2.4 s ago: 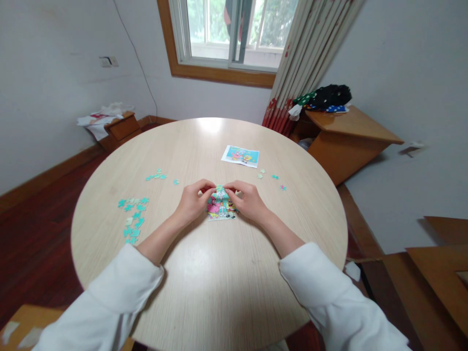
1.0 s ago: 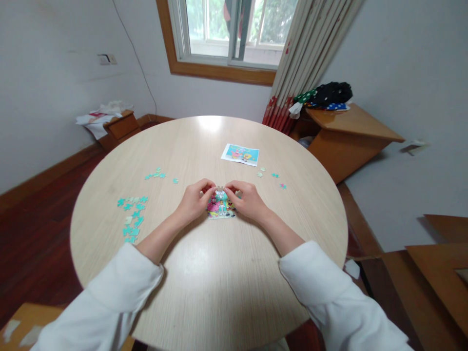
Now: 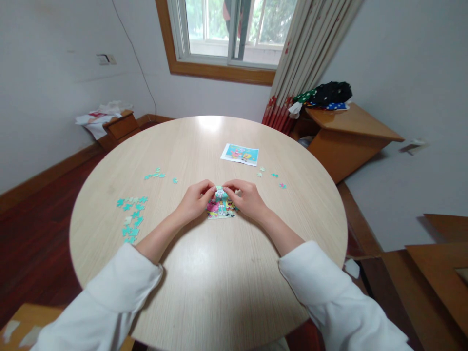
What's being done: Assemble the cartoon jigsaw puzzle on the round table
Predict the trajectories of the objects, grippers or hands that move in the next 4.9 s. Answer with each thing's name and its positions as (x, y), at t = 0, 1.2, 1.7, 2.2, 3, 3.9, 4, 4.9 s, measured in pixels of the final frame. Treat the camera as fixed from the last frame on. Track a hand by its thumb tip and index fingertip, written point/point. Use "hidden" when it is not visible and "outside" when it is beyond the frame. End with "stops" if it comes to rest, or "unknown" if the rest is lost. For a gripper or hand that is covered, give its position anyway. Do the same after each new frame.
left hand: (216, 188)/(215, 196) (215, 189)/(215, 191) (208, 187)/(208, 189) (209, 189)/(209, 191) stops

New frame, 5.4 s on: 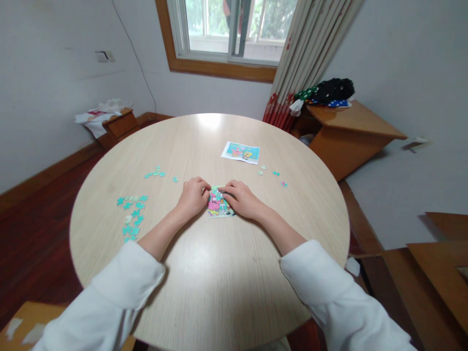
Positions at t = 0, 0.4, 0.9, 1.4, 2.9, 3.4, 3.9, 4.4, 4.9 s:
left hand: (206, 191)/(212, 192) (206, 192)/(212, 193) (209, 195)/(211, 197) (208, 195)/(212, 191) (210, 195)/(215, 193) (210, 196)/(215, 192) (211, 197)/(216, 192) (212, 198)/(219, 199) (212, 198)/(220, 197)
right hand: (223, 195)/(216, 191) (223, 194)/(216, 191) (224, 193)/(217, 191) (224, 194)/(216, 191) (222, 196)/(218, 192) (223, 195)/(218, 193) (230, 188)/(222, 188) (233, 185)/(225, 185) (234, 186)/(225, 186)

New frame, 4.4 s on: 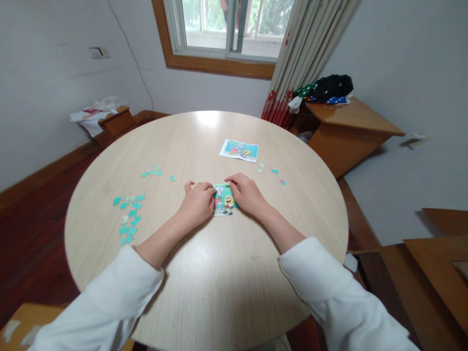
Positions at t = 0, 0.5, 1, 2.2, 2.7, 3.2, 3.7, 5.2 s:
left hand: (210, 197)/(218, 198) (210, 197)/(219, 196) (209, 195)/(215, 199) (211, 197)/(218, 200) (209, 195)/(216, 199) (209, 194)/(215, 197) (206, 193)/(211, 194) (217, 182)/(213, 166)
right hand: (232, 184)/(223, 184) (232, 184)/(223, 185) (233, 191)/(224, 197) (233, 189)/(223, 194) (234, 188)/(224, 194) (234, 188)/(223, 193) (233, 188)/(224, 194) (214, 196)/(212, 180)

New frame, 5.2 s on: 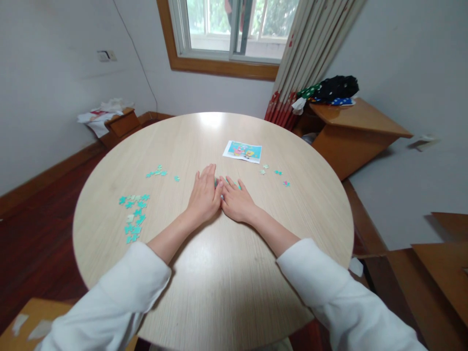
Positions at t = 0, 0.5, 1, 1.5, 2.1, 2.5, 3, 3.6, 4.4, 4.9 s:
pink and blue puzzle piece: (287, 183) (287, 183) (287, 183) (287, 183) (286, 184) (284, 183) (284, 178) (271, 174) (250, 167) (221, 170)
left hand: (221, 183)/(217, 166) (230, 195)/(229, 176) unknown
right hand: (218, 196)/(216, 181) (218, 181)/(218, 160) (208, 190)/(209, 178) (227, 177)/(222, 171) (284, 186)/(287, 187) (285, 186)/(285, 185) (279, 183)/(278, 181) (267, 174)/(265, 177) (250, 163)/(253, 165) (222, 166)/(225, 169)

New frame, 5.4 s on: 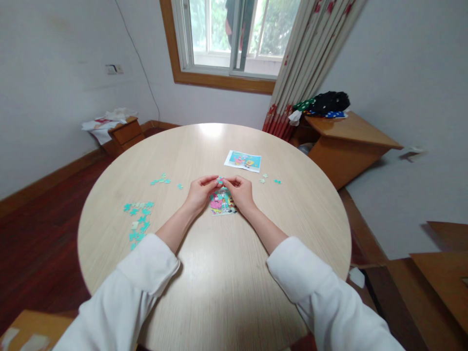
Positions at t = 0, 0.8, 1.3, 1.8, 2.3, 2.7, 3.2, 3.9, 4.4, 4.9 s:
pink and blue puzzle piece: (220, 181) (206, 174) (205, 174) (205, 174) (209, 177) (206, 178) (207, 181) (211, 182) (211, 189) (208, 200)
left hand: (220, 181)/(217, 178) (210, 175)/(207, 175) (209, 175)/(205, 172) (209, 175)/(205, 174) (211, 175)/(205, 176) (209, 173)/(203, 176) (212, 175)/(206, 179) (214, 182)/(212, 180) (212, 189)/(211, 188) (211, 200)/(206, 198)
right hand: (221, 180)/(223, 182) (249, 170)/(251, 173) stops

